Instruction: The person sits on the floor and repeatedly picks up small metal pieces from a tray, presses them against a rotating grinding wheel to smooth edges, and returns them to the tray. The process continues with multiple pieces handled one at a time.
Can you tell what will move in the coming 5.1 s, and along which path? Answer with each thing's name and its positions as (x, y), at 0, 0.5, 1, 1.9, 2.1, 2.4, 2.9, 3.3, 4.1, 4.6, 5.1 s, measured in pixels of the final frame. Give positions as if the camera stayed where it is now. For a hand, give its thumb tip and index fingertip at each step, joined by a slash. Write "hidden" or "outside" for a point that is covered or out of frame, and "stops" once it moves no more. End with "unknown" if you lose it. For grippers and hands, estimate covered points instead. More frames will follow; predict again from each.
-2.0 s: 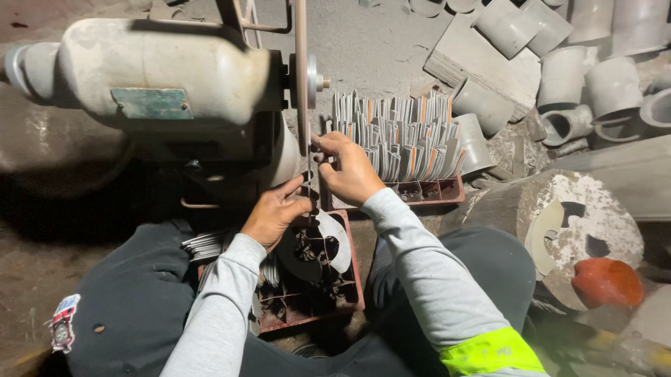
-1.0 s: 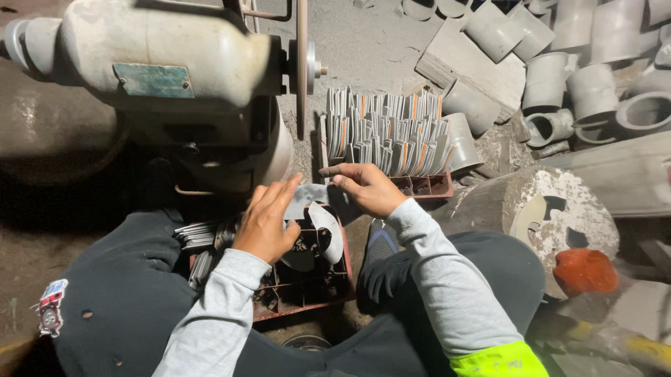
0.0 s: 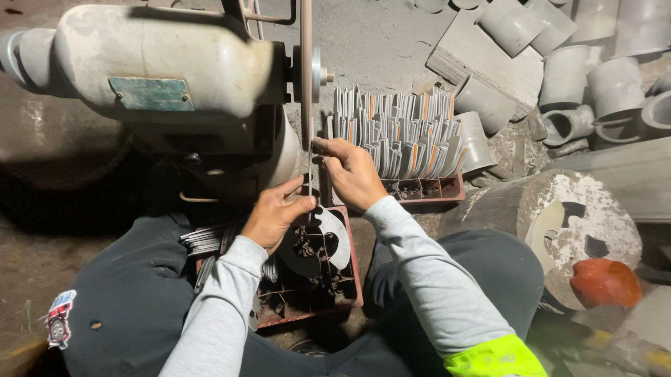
curved gray plate with dark smudges: (310, 180) (305, 182) (328, 187) (315, 138) (315, 142) (315, 186) (322, 188) (318, 144) (332, 207) (320, 216) (341, 239)
curved mottled gray plate: (298, 263) (298, 263) (298, 263) (298, 263) (298, 263) (298, 263) (298, 263) (298, 263) (298, 263) (298, 263) (295, 230)
left hand: (314, 203)/(312, 178) (289, 220)/(290, 188) (289, 223)/(285, 172) (314, 174)/(312, 170) (309, 181)/(313, 168) (311, 242)/(307, 210) (295, 231)/(291, 194) (311, 190)/(311, 162) (307, 238)/(296, 205) (294, 228)/(283, 199) (291, 230)/(279, 197)
right hand: (329, 157)/(317, 138) (346, 153)/(324, 163) (357, 195)/(358, 193) (327, 145)/(315, 110) (321, 152)/(313, 114) (338, 201)/(315, 170) (342, 196)/(326, 170) (326, 149)/(316, 110) (344, 206)/(350, 184) (330, 250)/(325, 226) (311, 248)/(314, 240)

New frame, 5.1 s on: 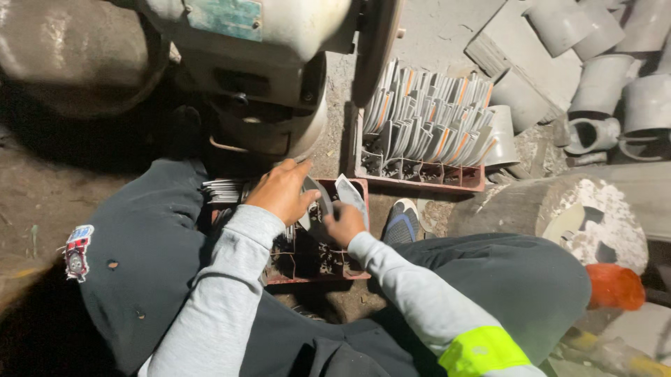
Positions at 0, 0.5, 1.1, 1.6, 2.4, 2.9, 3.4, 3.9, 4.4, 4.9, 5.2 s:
curved mottled gray plate: (319, 197) (367, 209) (362, 123) (373, 154) (364, 124) (369, 131) (363, 121) (372, 145) (365, 102) (365, 159) (363, 158)
left hand: (316, 195)/(306, 160) (352, 217)/(362, 213) (348, 155)/(337, 138) (336, 195)/(329, 154) (351, 181)/(355, 164) (348, 183)/(343, 147) (347, 171)/(350, 156) (342, 197)/(333, 160) (357, 129)/(357, 133) (358, 209)/(352, 186) (381, 230)/(358, 211)
right hand: (324, 220)/(326, 212) (396, 185)/(387, 166) (366, 115)/(362, 82) (381, 152)/(371, 132) (366, 134)/(361, 99) (374, 145)/(364, 115) (365, 130)/(361, 92) (375, 158)/(365, 127) (365, 109)/(361, 68) (372, 180)/(357, 132) (378, 192)/(368, 154)

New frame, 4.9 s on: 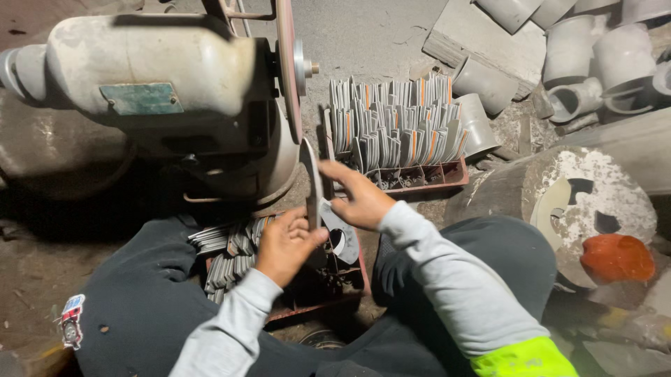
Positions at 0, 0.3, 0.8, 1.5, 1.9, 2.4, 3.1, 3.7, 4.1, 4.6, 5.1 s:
curved mottled gray plate: (313, 186) (315, 183) (321, 165) (306, 168) (313, 175) (310, 174) (310, 187) (307, 168) (308, 167) (307, 181) (310, 187)
left hand: (327, 232)/(320, 210) (358, 247)/(334, 232) (335, 208)/(317, 166) (306, 189)/(319, 170) (327, 225)/(300, 179) (315, 201)/(322, 176) (317, 231)/(292, 178) (307, 183)/(306, 166) (311, 195)/(317, 173) (319, 228)/(313, 190) (316, 236)/(293, 181)
right hand: (335, 202)/(311, 160) (346, 211)/(330, 176) (335, 157)/(328, 139) (321, 167)/(306, 131) (340, 188)/(322, 164) (324, 173)/(311, 144) (343, 190)/(323, 178) (317, 148)/(309, 132) (319, 158)/(311, 141) (322, 182)/(309, 169) (338, 185)/(325, 178)

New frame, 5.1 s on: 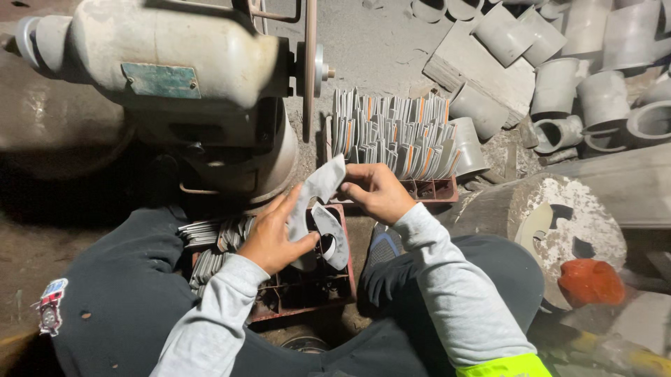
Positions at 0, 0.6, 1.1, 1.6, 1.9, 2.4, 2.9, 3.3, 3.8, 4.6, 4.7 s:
curved mottled gray plate: (315, 186) (313, 167) (312, 187) (317, 176) (313, 165) (312, 186) (336, 165) (324, 152) (314, 145) (333, 186) (332, 180)
left hand: (316, 235)/(299, 178) (319, 197)/(326, 176) (311, 238)/(299, 191) (320, 227)/(300, 179) (314, 181)/(319, 165) (303, 230)/(296, 176) (336, 218)/(305, 178) (328, 186)/(332, 178) (316, 172)/(324, 173) (305, 219)/(299, 181) (313, 218)/(302, 180)
right hand: (342, 187)/(330, 179) (322, 158)/(316, 141) (332, 189)/(321, 180) (339, 177)/(326, 162) (326, 151)/(317, 127) (346, 176)/(327, 173) (347, 182)/(351, 176) (335, 153)/(328, 127) (329, 148)/(320, 112) (350, 177)/(341, 157) (348, 170)/(338, 152)

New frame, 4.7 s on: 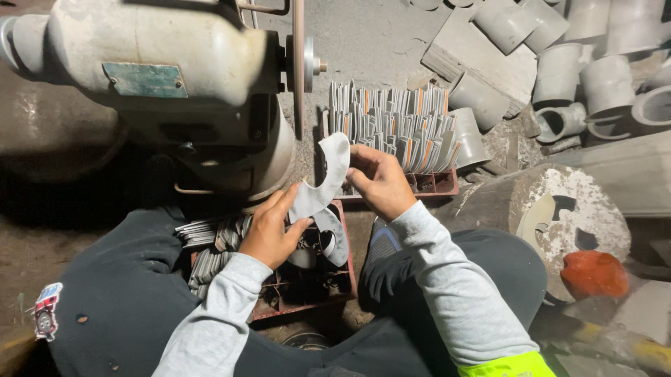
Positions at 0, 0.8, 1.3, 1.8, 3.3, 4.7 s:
curved mottled gray plate: (328, 182) (310, 140) (317, 194) (327, 203) (310, 227) (308, 210)
left hand: (309, 221)/(298, 183) (314, 166)/(320, 169) (303, 239)/(289, 205) (284, 207)/(267, 187) (303, 210)/(302, 206) (313, 209)/(308, 199)
right hand: (344, 172)/(334, 154) (324, 142)/(315, 106) (349, 192)/(330, 163) (340, 213)/(340, 197) (326, 246)/(325, 223) (319, 241)/(324, 217)

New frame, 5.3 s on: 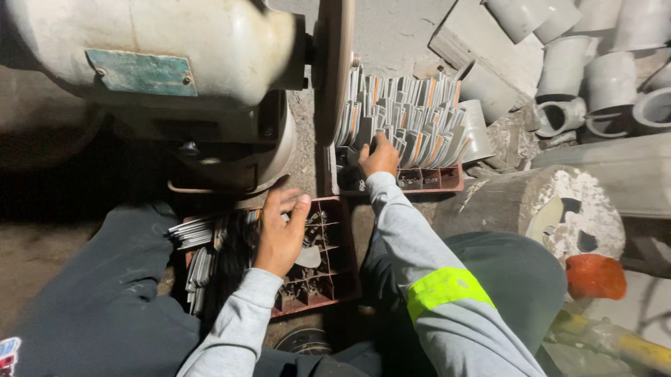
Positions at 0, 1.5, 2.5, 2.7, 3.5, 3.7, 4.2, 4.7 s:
curved beige-gray plate: (307, 256) (307, 256) (337, 158) (330, 146) (334, 186) (331, 157) (317, 136) (339, 168)
left hand: (307, 200)/(294, 190) (276, 196)/(273, 196) (321, 216)/(315, 179) (318, 199)/(316, 183) (300, 230)/(301, 195) (320, 209)/(317, 182) (313, 184)/(313, 167) (315, 219)/(307, 182)
right hand: (365, 146)/(375, 138) (344, 151)/(347, 152) (324, 196)/(335, 141) (332, 162)/(330, 122) (348, 180)/(334, 163) (337, 164)/(327, 135) (323, 141)/(312, 105) (345, 174)/(328, 148)

